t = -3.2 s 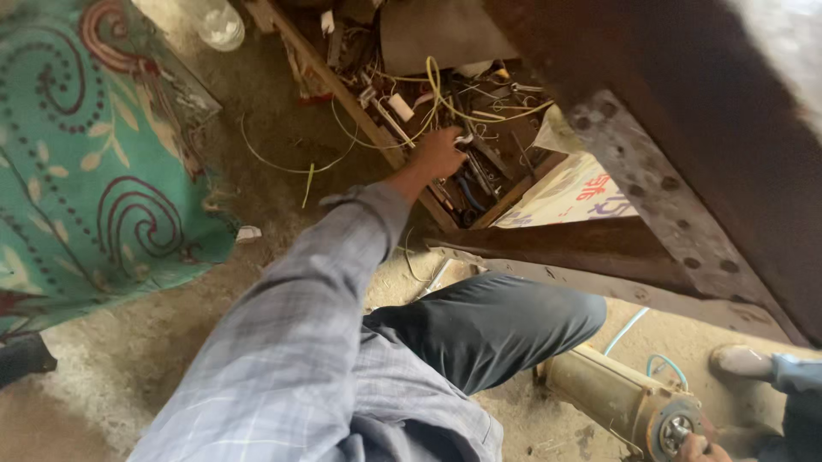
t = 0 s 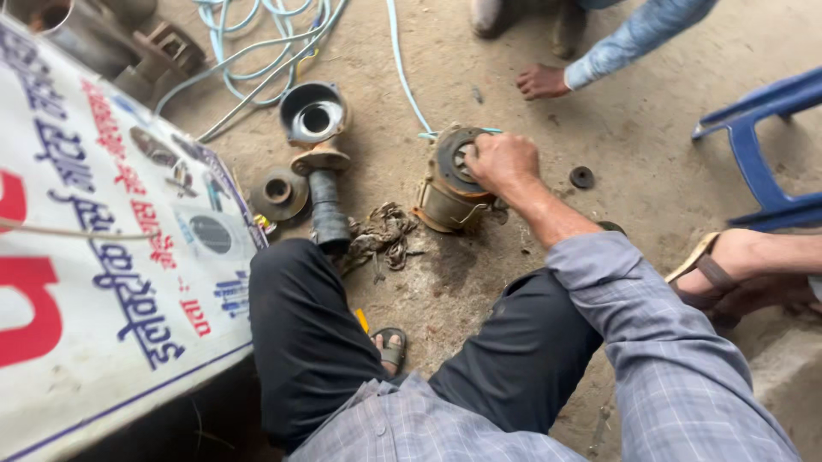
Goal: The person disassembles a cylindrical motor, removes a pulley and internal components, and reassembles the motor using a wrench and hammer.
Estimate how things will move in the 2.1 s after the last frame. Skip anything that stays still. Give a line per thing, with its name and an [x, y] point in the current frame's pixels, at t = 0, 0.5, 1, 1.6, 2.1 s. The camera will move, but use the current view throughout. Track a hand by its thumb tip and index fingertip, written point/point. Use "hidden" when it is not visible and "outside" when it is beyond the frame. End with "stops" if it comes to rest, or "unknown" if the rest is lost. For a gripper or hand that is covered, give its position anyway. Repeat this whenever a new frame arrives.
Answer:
dark-handled pliers: hidden [529, 181] [542, 199] [511, 200] [527, 174]
silver socket wrench: hidden [448, 177] [438, 165] [470, 165] [474, 164]
right hand: [465, 152]/[482, 151] [544, 173]/[492, 187] [532, 220]/[532, 214] [507, 235]/[504, 224] [548, 196]/[562, 189]

